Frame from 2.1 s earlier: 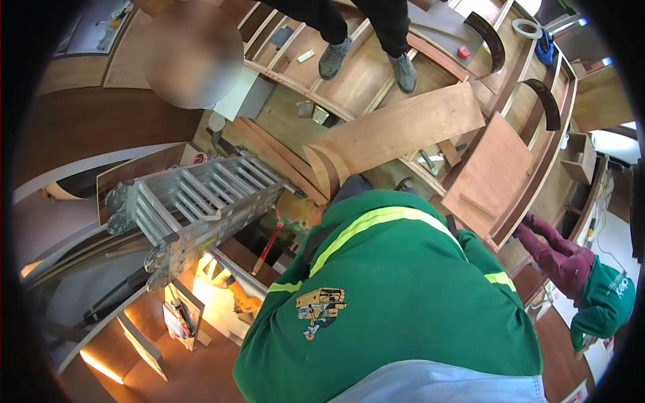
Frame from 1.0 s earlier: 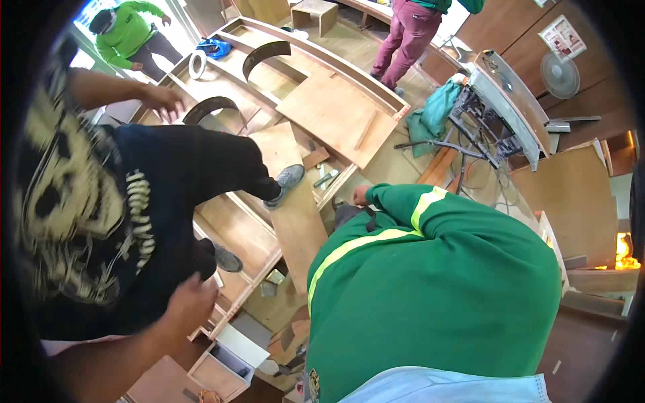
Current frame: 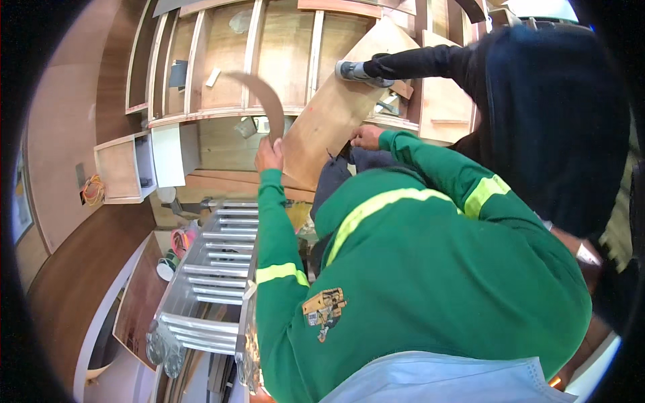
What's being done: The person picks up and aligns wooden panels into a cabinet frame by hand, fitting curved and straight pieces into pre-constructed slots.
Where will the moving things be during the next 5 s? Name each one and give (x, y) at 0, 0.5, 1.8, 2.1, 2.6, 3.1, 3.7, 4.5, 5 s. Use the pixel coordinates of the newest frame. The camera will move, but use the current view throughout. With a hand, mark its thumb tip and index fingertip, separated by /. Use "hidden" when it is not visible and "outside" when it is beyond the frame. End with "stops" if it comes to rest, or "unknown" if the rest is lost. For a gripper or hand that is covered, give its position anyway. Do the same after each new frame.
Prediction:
curved brown laminate strip: (268, 99) (284, 47) (248, 80) (247, 76) (249, 74) (251, 67) (252, 58) (253, 58) (250, 72)
left hand: (278, 139)/(271, 136) (274, 78)/(275, 68) (248, 82)/(237, 79) (245, 85)/(236, 72) (247, 87)/(239, 70) (250, 87)/(245, 70) (250, 91)/(248, 72) (255, 61)/(234, 53) (252, 63)/(233, 53)
right hand: (353, 144)/(353, 140) (344, 134)/(344, 134) (325, 130)/(325, 129) (327, 128)/(327, 127) (295, 84)/(294, 82) (240, 29)/(253, 20) (245, 24)/(261, 26) unknown

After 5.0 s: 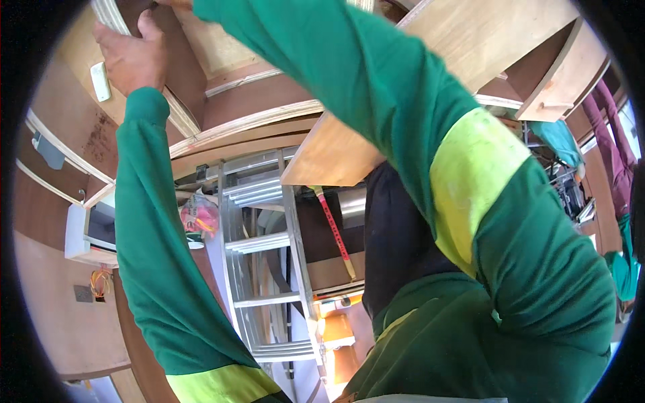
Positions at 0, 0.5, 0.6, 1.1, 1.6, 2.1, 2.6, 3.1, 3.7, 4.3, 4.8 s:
curved brown laminate strip: (161, 28) outside outside outside outside outside outside (142, 3) outside (163, 2) (173, 23)
left hand: (152, 10)/(98, 29) (149, 9)/(94, 28) (149, 12)/(94, 31) (153, 15)/(102, 27) (157, 17)/(104, 24) (158, 13)/(103, 23) (156, 13)/(101, 28) (155, 12)/(98, 30) (152, 17)/(101, 26) (163, 2)/(115, 17) (242, 27)/(246, 30)

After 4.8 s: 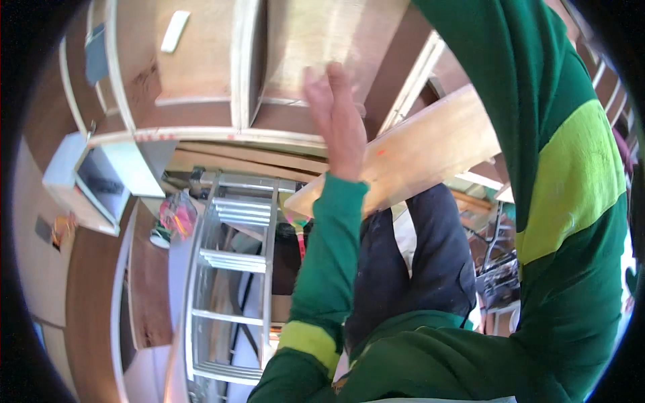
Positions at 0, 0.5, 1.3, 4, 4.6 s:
curved brown laminate strip: (262, 28) (259, 51) (259, 71) hidden (256, 10)
left hand: (336, 66)/(318, 66) (212, 103)/(222, 78) (222, 110)/(225, 82) (235, 82)/(236, 56) (233, 102)/(245, 65)

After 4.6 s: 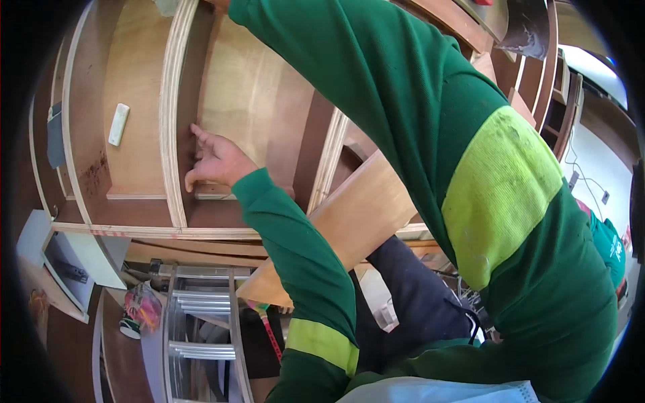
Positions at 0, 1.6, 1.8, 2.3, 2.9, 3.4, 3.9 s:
curved brown laminate strip: (192, 96) (192, 167) (195, 132) (199, 84) (209, 79) (259, 73) (263, 253)
left hand: (177, 191)/(187, 151) (162, 158)/(161, 118) (164, 150)/(168, 113) (199, 163)/(210, 146) (181, 89)/(150, 83) (184, 85)/(159, 78) (237, 343)/(196, 254)

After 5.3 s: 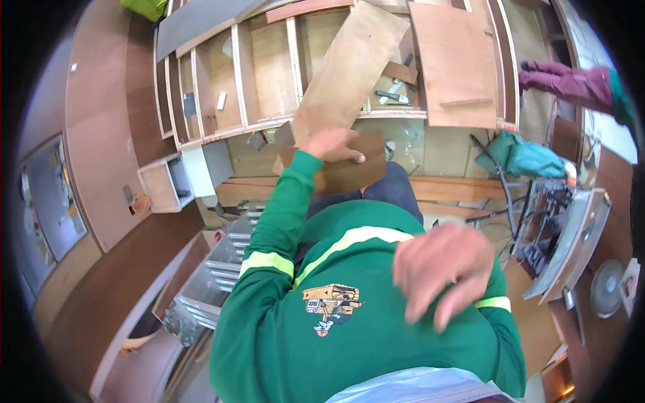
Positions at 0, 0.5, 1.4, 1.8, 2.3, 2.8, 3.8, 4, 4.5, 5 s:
curved brown laminate strip: (345, 169) (335, 181) (297, 189) (297, 196) (300, 186) (252, 145) (251, 146) (259, 130) (275, 127) (268, 138)
left hand: (360, 161)/(354, 139) (368, 173)/(366, 149) (300, 183)/(297, 168) (302, 194)/(295, 185) (311, 181)/(304, 170) (221, 137)/(230, 127) (214, 139)/(214, 126) (229, 119)/(229, 102) (255, 128)/(264, 112) (254, 138)/(261, 123)
right hand: (436, 316)/(413, 305) (415, 176)/(422, 161) (385, 175)/(389, 169) (399, 140)/(402, 143) (395, 145)/(396, 147) (353, 156)/(357, 154) (322, 179)/(320, 174) (313, 180)/(310, 173) (321, 192)/(328, 179) (333, 191)/(340, 183)

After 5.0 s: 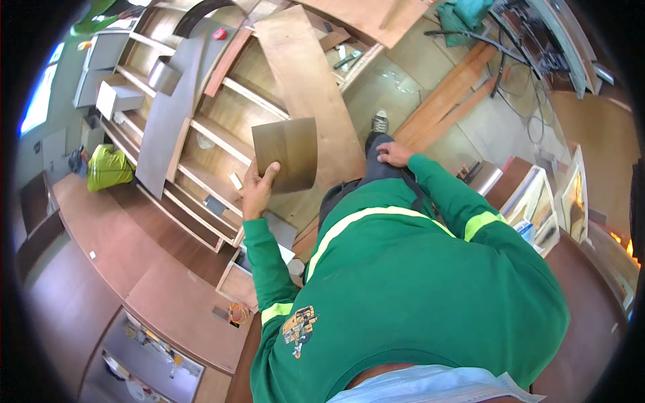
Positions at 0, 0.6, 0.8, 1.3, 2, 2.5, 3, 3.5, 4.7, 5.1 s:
curved brown laminate strip: (288, 154) (312, 204) (311, 240) (275, 237) (236, 243) (226, 208) (221, 188) (218, 186) (227, 199) (218, 200)
left hand: (278, 163)/(273, 151) (311, 203)/(299, 192) (307, 234)/(297, 226) (267, 236)/(261, 231) (202, 242)/(198, 241) (189, 188)/(183, 187) (188, 169)/(180, 171) (190, 168)/(179, 169) unknown
right hand: (378, 160)/(378, 150) (371, 130)/(374, 138) (353, 129)/(359, 136) (333, 142)/(342, 127) (294, 239)/(294, 238) (264, 208)/(269, 210) (242, 194)/(249, 194) (240, 209)/(244, 198) (241, 213)/(248, 209) (242, 218)/(246, 219)

